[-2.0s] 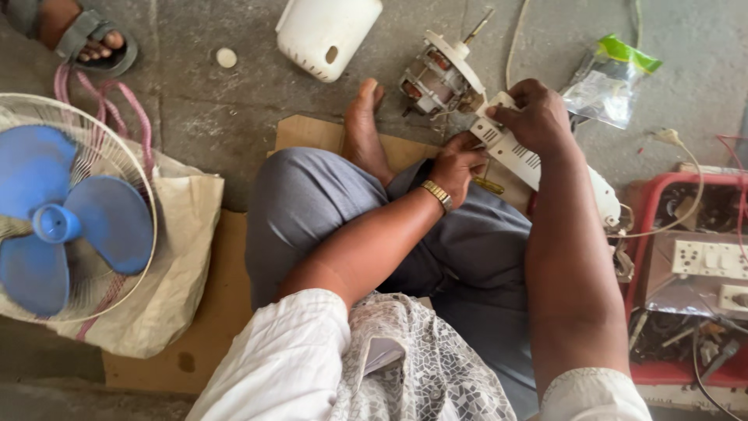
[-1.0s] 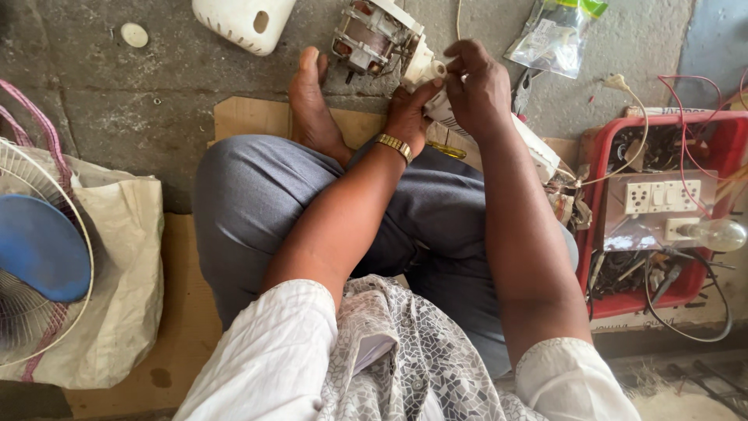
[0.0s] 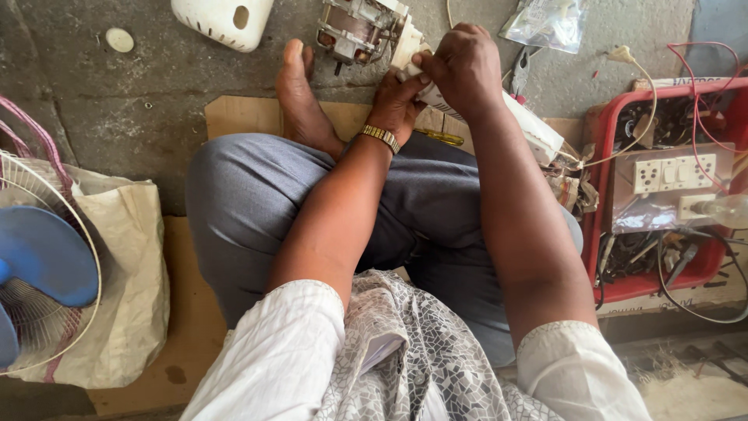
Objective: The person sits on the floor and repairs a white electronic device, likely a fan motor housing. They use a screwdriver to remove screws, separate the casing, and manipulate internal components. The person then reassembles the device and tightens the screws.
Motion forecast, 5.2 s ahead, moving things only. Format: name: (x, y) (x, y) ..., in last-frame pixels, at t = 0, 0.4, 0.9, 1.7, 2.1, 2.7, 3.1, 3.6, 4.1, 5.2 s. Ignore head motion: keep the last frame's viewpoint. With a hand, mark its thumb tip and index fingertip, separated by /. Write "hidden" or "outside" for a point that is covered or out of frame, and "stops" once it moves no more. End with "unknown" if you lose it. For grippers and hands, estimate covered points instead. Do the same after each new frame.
white fan housing with attached motor: (435, 94) (432, 96) (429, 106) (430, 107) (418, 102) (413, 99) (416, 101) (404, 96) stops
left hand: (427, 76)/(420, 61) (425, 77)/(419, 64) (421, 87)/(413, 71) (418, 91)/(407, 73) (416, 84)/(407, 69) (411, 84)/(403, 65) (413, 83)/(405, 64) (410, 83)/(402, 68) (410, 85)/(401, 73) (417, 78)/(408, 71)
right hand: (423, 57)/(441, 57) (422, 51)/(427, 44) (412, 69)/(429, 69) (442, 64)/(434, 69) (428, 74)/(409, 53) (407, 70)/(405, 63) (423, 75)/(418, 52) (407, 70)/(413, 61) (410, 73)/(408, 65) (407, 74)/(396, 69)

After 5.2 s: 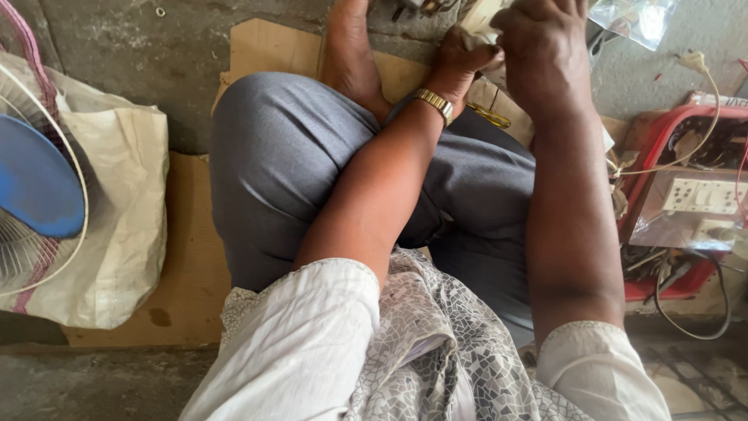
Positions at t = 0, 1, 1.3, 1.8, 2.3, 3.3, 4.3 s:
white fan housing with attached motor: (493, 66) (533, 81) (534, 81) (529, 80) (568, 118) (568, 118) (518, 67)
bolt with white plastic knob: hidden (689, 54) (618, 66) (582, 54) (488, 127) (457, 114) hidden
left hand: (500, 47)/(488, 36) (503, 63)/(495, 43) (494, 71)/(493, 43) (506, 60)/(483, 46) (475, 121)/(469, 117) (454, 115)/(459, 105) (467, 7)/(478, 30)
right hand: (512, 41)/(502, 33) (665, 61)/(679, 61) (619, 72)/(636, 58) (587, 60)/(598, 44) (505, 132)/(501, 120) (578, 125)/(564, 108) (530, 12)/(544, 17)

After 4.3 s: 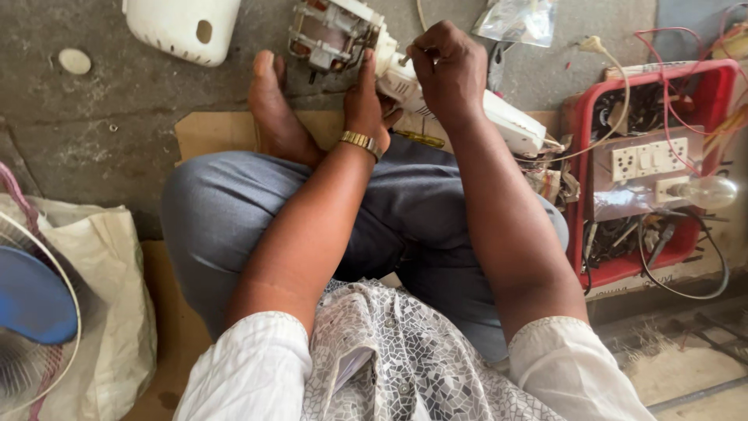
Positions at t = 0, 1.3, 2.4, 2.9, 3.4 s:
white fan housing with attached motor: (411, 94) (393, 95) (404, 100) stops
left hand: (366, 55)/(387, 69) (388, 61)/(393, 75) (383, 60)/(395, 65) stops
right hand: (411, 47)/(423, 49) (410, 79)/(402, 73) (407, 66)/(417, 62) (408, 64)/(423, 65) (409, 68)/(416, 63)

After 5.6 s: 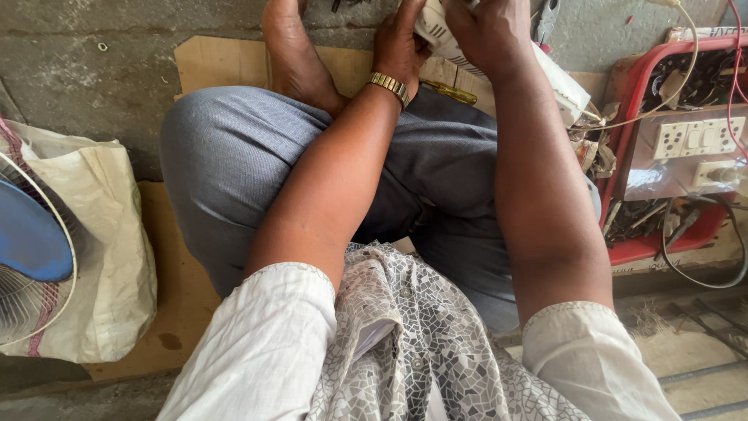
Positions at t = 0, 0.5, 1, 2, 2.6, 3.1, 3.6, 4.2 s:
white fan housing with attached motor: (449, 47) (443, 37) (447, 40) (449, 49) (462, 55) (465, 58) (504, 28) (500, 47)
left hand: outside/(427, 5) outside/(428, 1) outside (408, 5)/(426, 7) (409, 6)/(425, 8) (400, 19)/(417, 18) outside outside/(423, 23)

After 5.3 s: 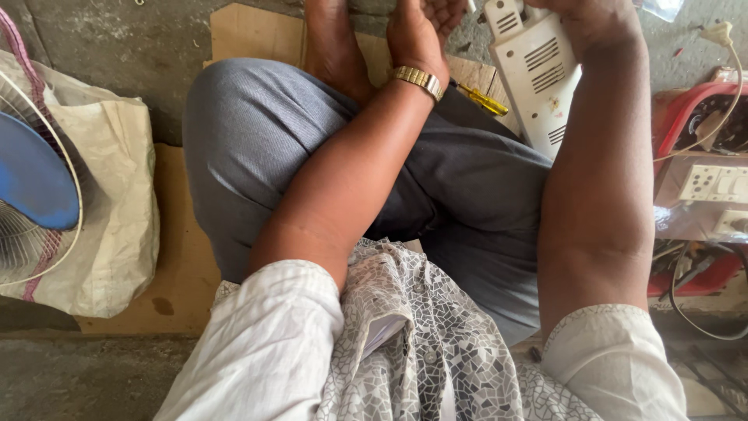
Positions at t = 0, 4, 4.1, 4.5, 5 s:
white fan housing with attached motor: (535, 61) (498, 68) (502, 69) (486, 48) (523, 56)
left hand: outside (449, 37)/(456, 23) (452, 34)/(457, 21) (460, 20)/(467, 2) (475, 6)/(481, 5)

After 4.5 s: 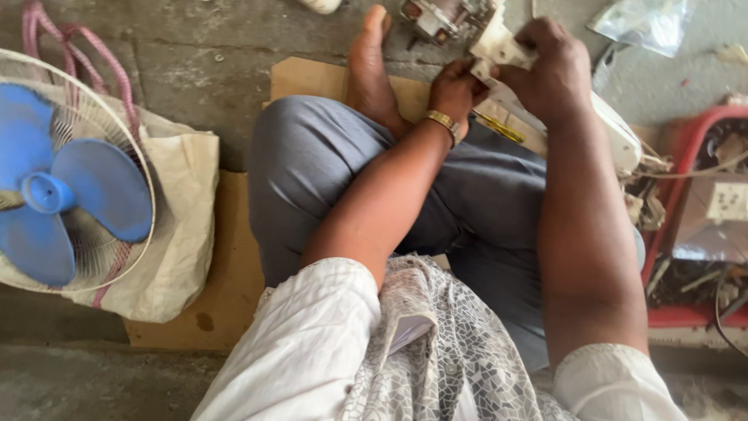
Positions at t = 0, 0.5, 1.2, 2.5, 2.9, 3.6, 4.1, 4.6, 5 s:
white fan housing with attached motor: (505, 84) (539, 90) (548, 94) (547, 51) (530, 93) (505, 91) (502, 90) (484, 83) (482, 79)
left hand: (481, 63)/(487, 48) (494, 51)/(499, 50) (492, 62)/(497, 60) (544, 107)/(508, 48) (490, 61)/(505, 86) (462, 60)/(491, 78) (451, 66)/(470, 73) (440, 71)/(458, 76) (442, 67)/(462, 74)
right hand: (497, 73)/(523, 41) (525, 43)/(542, 35) (541, 38)/(548, 33) (552, 6)/(554, 1) (531, 71)/(532, 55) (505, 106)/(520, 67) (501, 109)/(516, 68) (487, 105)/(498, 68) (478, 96)/(498, 63)

